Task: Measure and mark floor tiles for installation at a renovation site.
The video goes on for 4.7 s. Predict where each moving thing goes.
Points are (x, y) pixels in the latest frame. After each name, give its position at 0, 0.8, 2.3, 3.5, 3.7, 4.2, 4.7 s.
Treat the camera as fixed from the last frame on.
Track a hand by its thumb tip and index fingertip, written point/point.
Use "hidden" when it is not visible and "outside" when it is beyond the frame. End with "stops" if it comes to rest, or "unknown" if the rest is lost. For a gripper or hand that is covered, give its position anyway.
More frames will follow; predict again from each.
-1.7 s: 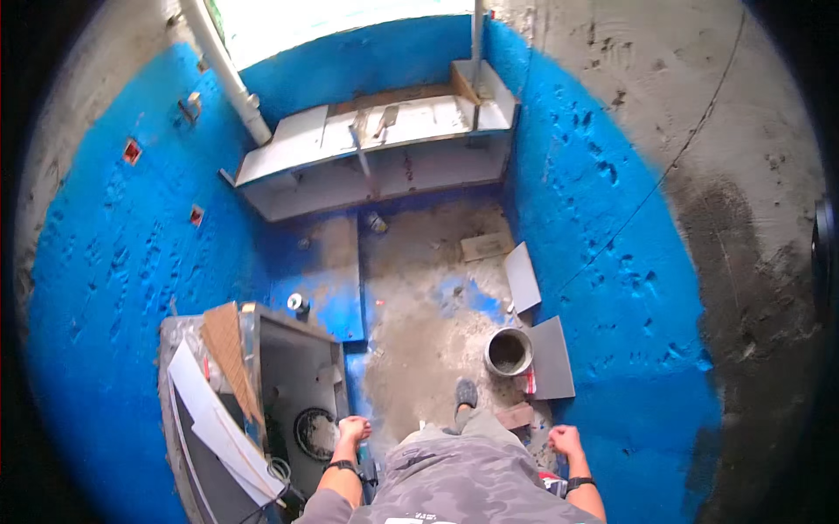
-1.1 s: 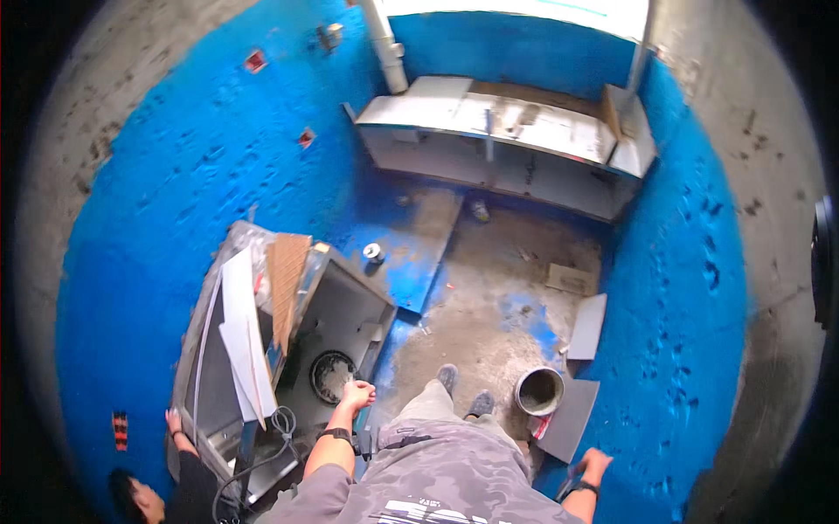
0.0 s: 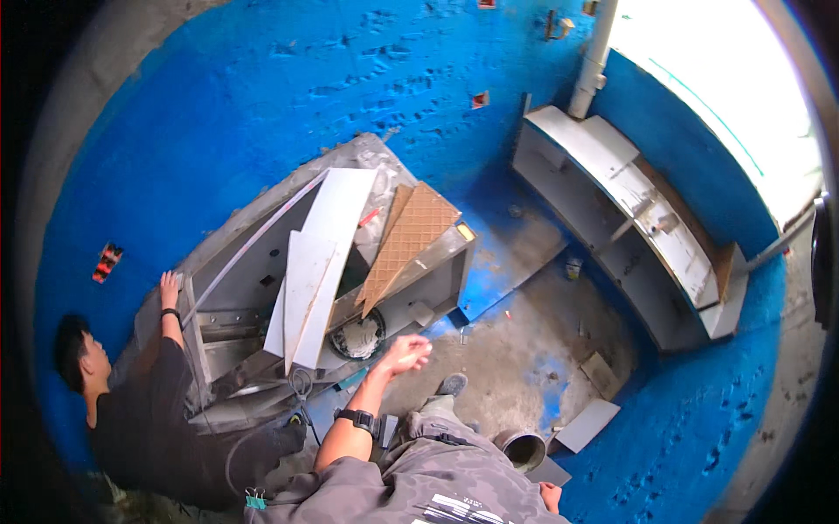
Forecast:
white metal measuring tape strip: (249, 242) (249, 242) (682, 340) (715, 299) (732, 271) (729, 356) (731, 327)
left hand: (430, 348)/(429, 346) (256, 244)/(263, 246) (632, 297)/(638, 299) (693, 298)/(696, 296) (707, 294)/(708, 294) (693, 334)/(696, 334) (726, 294)/(726, 292)
right hand: (541, 483)/(540, 483) (537, 406)/(539, 407) (747, 430)/(761, 428) (696, 378)/(698, 374) (699, 355)/(701, 352) (691, 335)/(693, 335) (711, 319)/(710, 319)

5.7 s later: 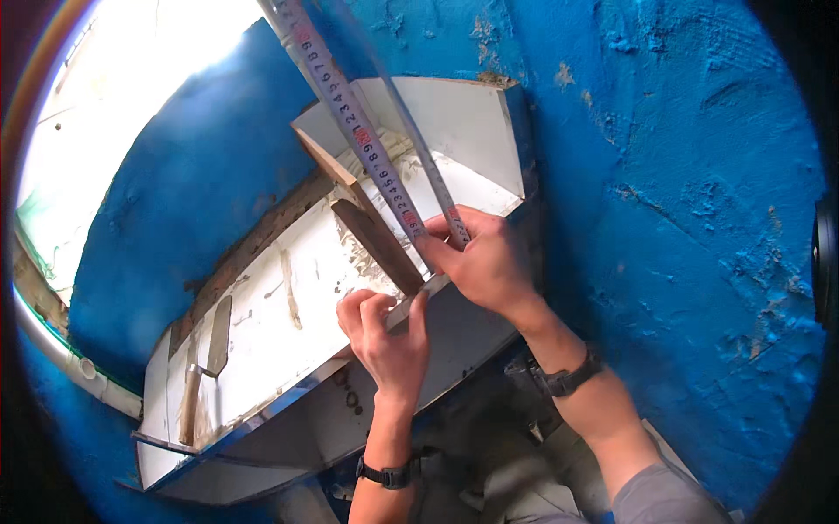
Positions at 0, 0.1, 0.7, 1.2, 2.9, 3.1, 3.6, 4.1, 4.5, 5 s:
white metal measuring tape strip: (351, 121) (348, 118) (362, 128) (352, 140) (441, 90) (525, 58) (518, 60) (498, 47) (517, 43) (563, 62)
left hand: (417, 300)/(391, 306) (420, 303)/(393, 310) (409, 319)/(399, 314) (409, 319)/(399, 315) (492, 211)/(495, 210) (488, 178)/(487, 184) (496, 159)/(495, 159) (497, 166)/(494, 163) (500, 164)/(498, 156) (500, 160)/(500, 154)
right hand: (425, 239)/(427, 236) (425, 240)/(427, 236) (415, 233)/(418, 228) (411, 240)/(413, 237) (504, 227)/(501, 219) (575, 236)/(578, 221) (605, 280)/(604, 266) (608, 281)/(604, 267) (611, 282)/(605, 274) (612, 281)/(605, 273)

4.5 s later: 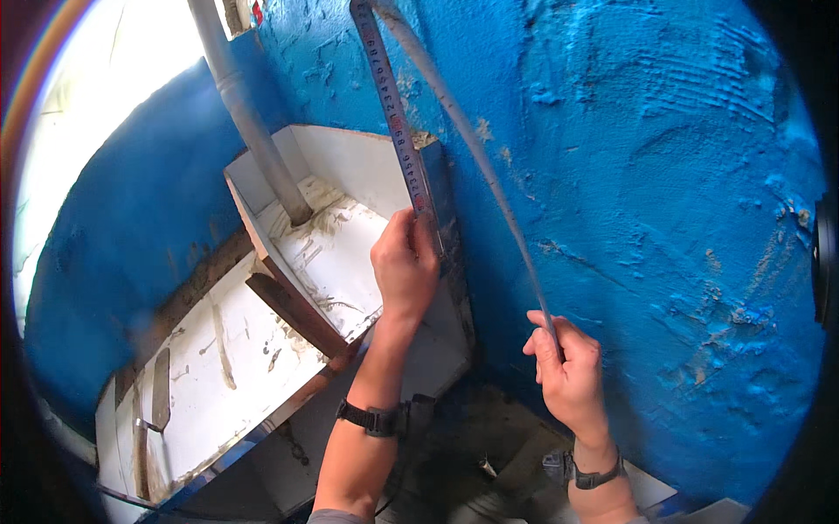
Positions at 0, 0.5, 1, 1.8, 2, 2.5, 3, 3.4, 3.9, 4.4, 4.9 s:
white metal measuring tape strip: (443, 94) (489, 113) (494, 118) (424, 66) (410, 88) (474, 123) (473, 128) (513, 89) (490, 100) (469, 85) (450, 87)
left hand: (422, 220)/(420, 212) (422, 216)/(422, 210) (418, 213)/(418, 207) (383, 196)/(398, 191) (380, 193)/(407, 202) (385, 202)/(409, 276) (399, 214)/(429, 241) (407, 200)/(423, 253) (409, 215)/(422, 248) (413, 182)/(412, 181) (420, 172)/(415, 170)
right hand: (538, 332)/(532, 324) (539, 332)/(532, 323) (537, 337)/(530, 328) (552, 379)/(547, 368) (564, 397)/(556, 389) (573, 414)/(567, 405) (566, 401)/(560, 392) (563, 395)/(557, 387) (560, 398)/(556, 390) (552, 380)/(548, 370) (545, 372)/(543, 359)

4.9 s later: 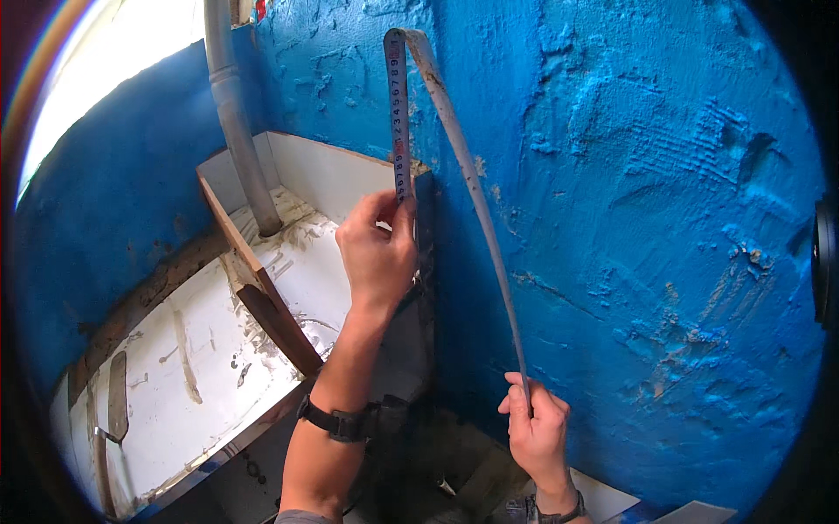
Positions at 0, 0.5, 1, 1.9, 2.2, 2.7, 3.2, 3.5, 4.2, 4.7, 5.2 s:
white metal measuring tape strip: (448, 121) (444, 129) (469, 152) (530, 186) (360, 223) (276, 195) (259, 182) (252, 175) (233, 160) (239, 168) (247, 170)
left hand: (408, 199)/(402, 196) (407, 203)/(403, 202) (404, 207)/(404, 204) (410, 274)/(411, 267) (367, 331)/(364, 316) (301, 375)/(281, 366) (318, 367)/(295, 366) stops
right hand: (514, 391)/(511, 380) (515, 390)/(511, 379) (515, 391)/(512, 383) (491, 393)/(486, 388) (385, 383)/(391, 372) (321, 323)/(323, 318) (325, 338)/(323, 331) stops

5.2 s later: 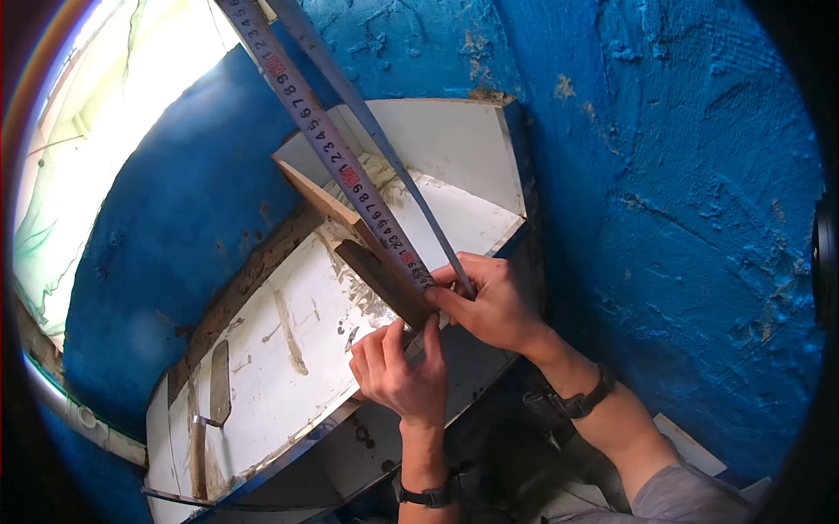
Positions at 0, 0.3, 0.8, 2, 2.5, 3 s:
white metal measuring tape strip: (323, 138) (329, 141) (375, 139) (612, 352) (529, 416) (573, 369)
left hand: (428, 322)/(403, 322) (429, 321)/(403, 320) (430, 322)/(404, 327) (493, 391)/(502, 374) (457, 388)/(458, 373) (484, 381)/(479, 362)
right hand: (431, 294)/(429, 282) (431, 294)/(428, 282) (440, 288)/(441, 281) (595, 424)/(594, 428) (565, 432)/(572, 425) (509, 378)/(505, 371)

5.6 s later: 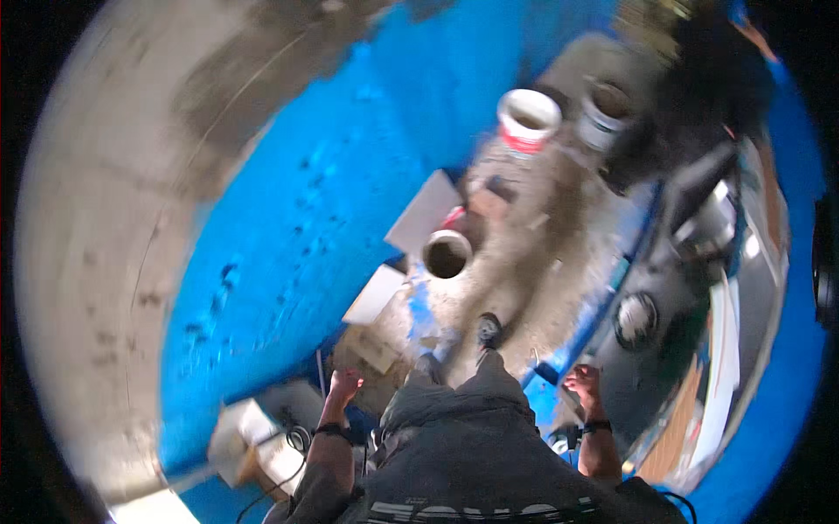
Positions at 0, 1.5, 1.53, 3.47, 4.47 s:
white metal measuring tape strip: (321, 373) (335, 394) (338, 386) (628, 70) (664, 18)
left hand: (371, 367)/(373, 372) (340, 367)/(340, 368) (344, 364)/(345, 365) (616, 18)/(621, 41) (654, 2)/(658, 8)
right hand: (579, 376)/(577, 379) (527, 345)/(528, 348) (535, 348)/(536, 351) (727, 310)/(735, 304) (685, 231)/(686, 237)

